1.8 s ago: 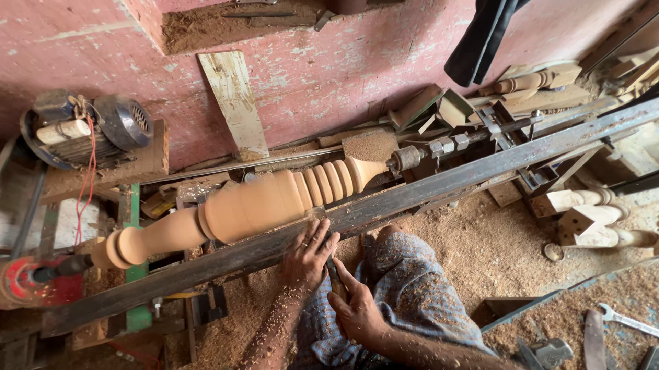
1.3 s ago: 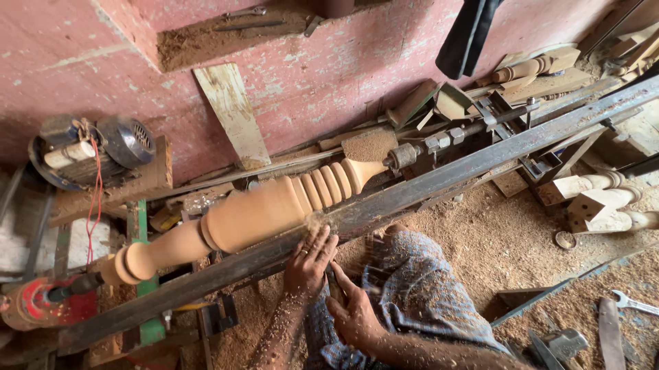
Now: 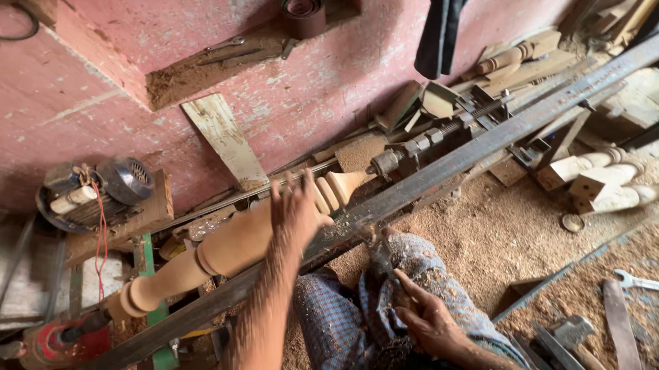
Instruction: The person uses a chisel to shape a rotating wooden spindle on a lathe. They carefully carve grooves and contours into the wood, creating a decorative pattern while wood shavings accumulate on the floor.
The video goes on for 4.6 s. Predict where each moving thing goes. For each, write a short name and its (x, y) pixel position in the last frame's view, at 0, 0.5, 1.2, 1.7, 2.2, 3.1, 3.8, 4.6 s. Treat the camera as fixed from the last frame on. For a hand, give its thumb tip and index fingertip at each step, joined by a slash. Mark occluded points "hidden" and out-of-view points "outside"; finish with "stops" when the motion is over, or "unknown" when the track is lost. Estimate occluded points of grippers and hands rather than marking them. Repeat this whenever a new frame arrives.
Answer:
wide flat chisel with wooden handle: (392, 275) (380, 264) (362, 256) (364, 259) (362, 260) (355, 266) (342, 277) (327, 286)
left hand: (329, 221)/(309, 179) (319, 210)/(303, 181) (351, 244)/(350, 210) (351, 242)/(361, 222) (354, 248)/(358, 226) (348, 256)/(353, 233) (331, 261)/(338, 241) (316, 268)/(324, 248)
right hand: (397, 313)/(396, 269) (391, 302)/(388, 263) (366, 278)/(366, 246) (366, 276)/(365, 243) (366, 283)/(362, 249) (361, 291)/(359, 256) (344, 298)/(344, 264) (328, 309)/(329, 271)

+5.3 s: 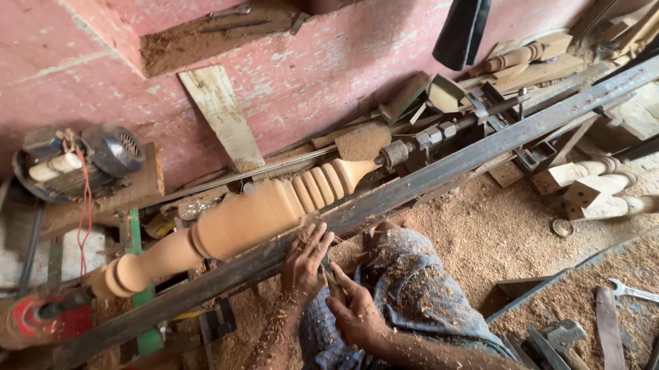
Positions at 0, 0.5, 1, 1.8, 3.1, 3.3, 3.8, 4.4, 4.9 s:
wide flat chisel with wooden handle: (329, 275) (339, 269) (354, 258) (372, 248) (564, 316) (451, 237) (400, 217) (404, 208) (404, 208)
left hand: (321, 254)/(329, 233) (327, 250)/(339, 226) (338, 244)/(353, 218) (357, 231)/(370, 205) (385, 247)/(382, 228) (412, 228)/(421, 197) (380, 206)/(394, 180) (381, 201)/(396, 178) (373, 200)/(393, 176)
right hand: (328, 300)/(332, 264) (341, 294)/(343, 258) (359, 288)/(360, 251) (380, 275)/(377, 239) (555, 353)/(556, 343) (465, 277)/(463, 251) (414, 234)/(405, 214) (420, 230)/(409, 204) (419, 230)/(408, 208)

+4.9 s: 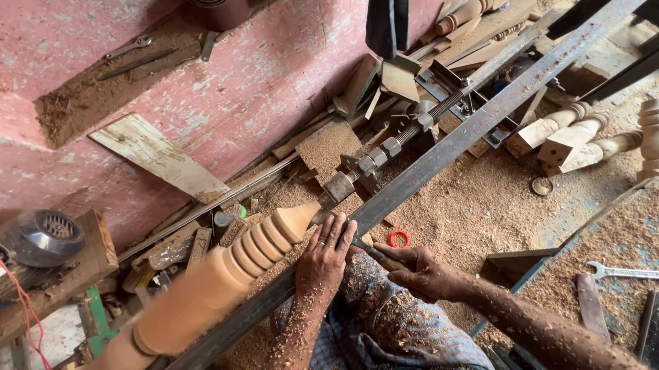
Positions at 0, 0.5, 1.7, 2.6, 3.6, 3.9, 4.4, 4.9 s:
wide flat chisel with wooden handle: (372, 251) (371, 250) (371, 251) (364, 264) (371, 254) stops
left hand: (338, 245)/(353, 218) (340, 244)/(350, 219) (337, 244)/(343, 226) (328, 247)/(342, 224) (340, 236)/(345, 218) (350, 241)/(344, 218) (335, 231)/(348, 211) (352, 247)/(351, 210)
right hand: (391, 279)/(377, 247) (393, 276)/(375, 242) (396, 271)/(373, 245) (382, 291)/(366, 255) (393, 278)/(375, 246) (395, 271)/(376, 244) (386, 280)/(374, 247) (386, 281)/(376, 246)

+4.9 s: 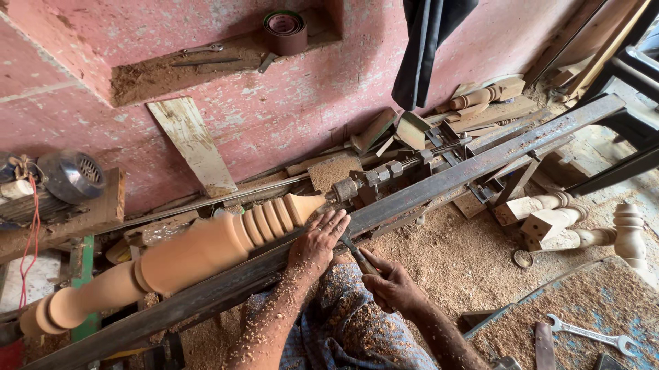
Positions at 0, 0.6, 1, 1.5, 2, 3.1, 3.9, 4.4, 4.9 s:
wide flat chisel with wooden handle: (356, 254) (364, 256) (502, 324) outside outside outside hidden hidden hidden
narrow chisel with white handle: hidden hidden hidden outside outside outside (375, 313) (327, 244) (318, 253)
left hand: (339, 249)/(347, 215) (332, 242)/(343, 223) (326, 309)/(321, 287) (327, 290)/(323, 275) (317, 282)/(317, 267) (312, 283)/(312, 271) (323, 321)/(317, 291) (306, 252)/(318, 233) (308, 250)/(311, 234)
right hand: (364, 279)/(361, 251) (378, 280)/(365, 253) (497, 369)/(494, 360) outside outside outside (384, 332)/(381, 312) (341, 257)/(335, 240) (331, 268)/(329, 252)

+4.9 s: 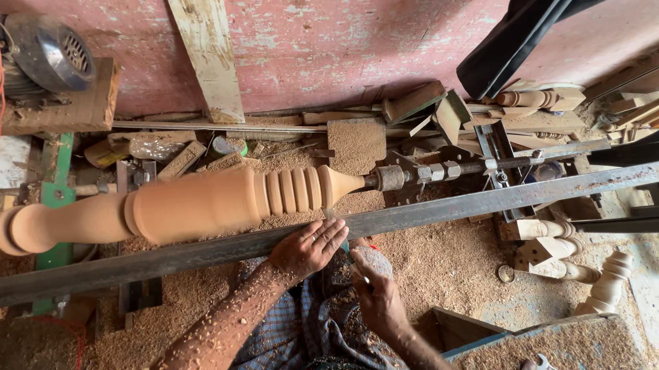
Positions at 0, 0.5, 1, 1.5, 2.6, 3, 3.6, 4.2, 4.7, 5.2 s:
narrow chisel with white handle: (352, 262) (325, 277) (314, 272) (313, 267) (320, 266) (347, 269) (357, 259) (365, 258) (320, 282) (330, 281)
left hand: (333, 245)/(343, 229) (329, 247)/(336, 228) (313, 261)/(327, 243) (312, 260)/(330, 243) (304, 248)/(324, 236) (327, 239)/(346, 234) (320, 241)/(350, 232) (330, 242)/(351, 232) (309, 255)/(330, 240) (308, 252)/(331, 238)
right hand: (356, 274)/(355, 253) (319, 283)/(330, 256) (298, 281)/(317, 253) (295, 275)/(315, 252) (310, 270)/(317, 246) (343, 278)/(343, 252) (356, 272)/(353, 247) (364, 268)/(356, 254) (313, 286)/(319, 259) (319, 282)/(324, 260)

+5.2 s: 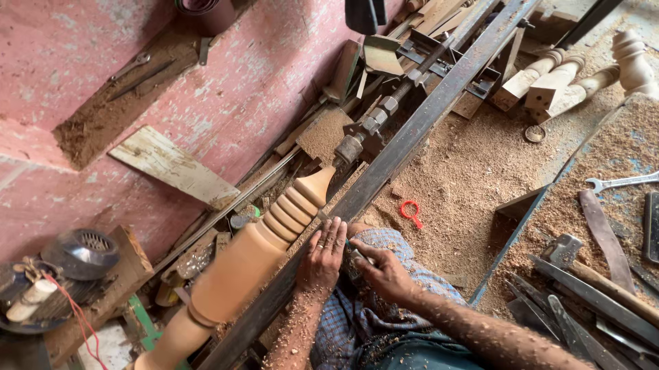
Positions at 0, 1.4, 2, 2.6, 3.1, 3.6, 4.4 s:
narrow chisel with white handle: (358, 254) (347, 267) (369, 220) (356, 256) (338, 265) (362, 251) (370, 227)
left hand: (334, 245)/(342, 222) (335, 251)/(337, 231) (348, 229)/(350, 210) (346, 232)/(341, 214) (332, 259)/(332, 237) (341, 237)/(346, 224) (347, 231)/(350, 212)
right hand: (356, 260)/(352, 242) (344, 275)/(341, 245) (380, 228)/(366, 215) (360, 265)/(355, 245) (332, 275)/(333, 249) (360, 256)/(352, 238) (379, 230)/(366, 220)

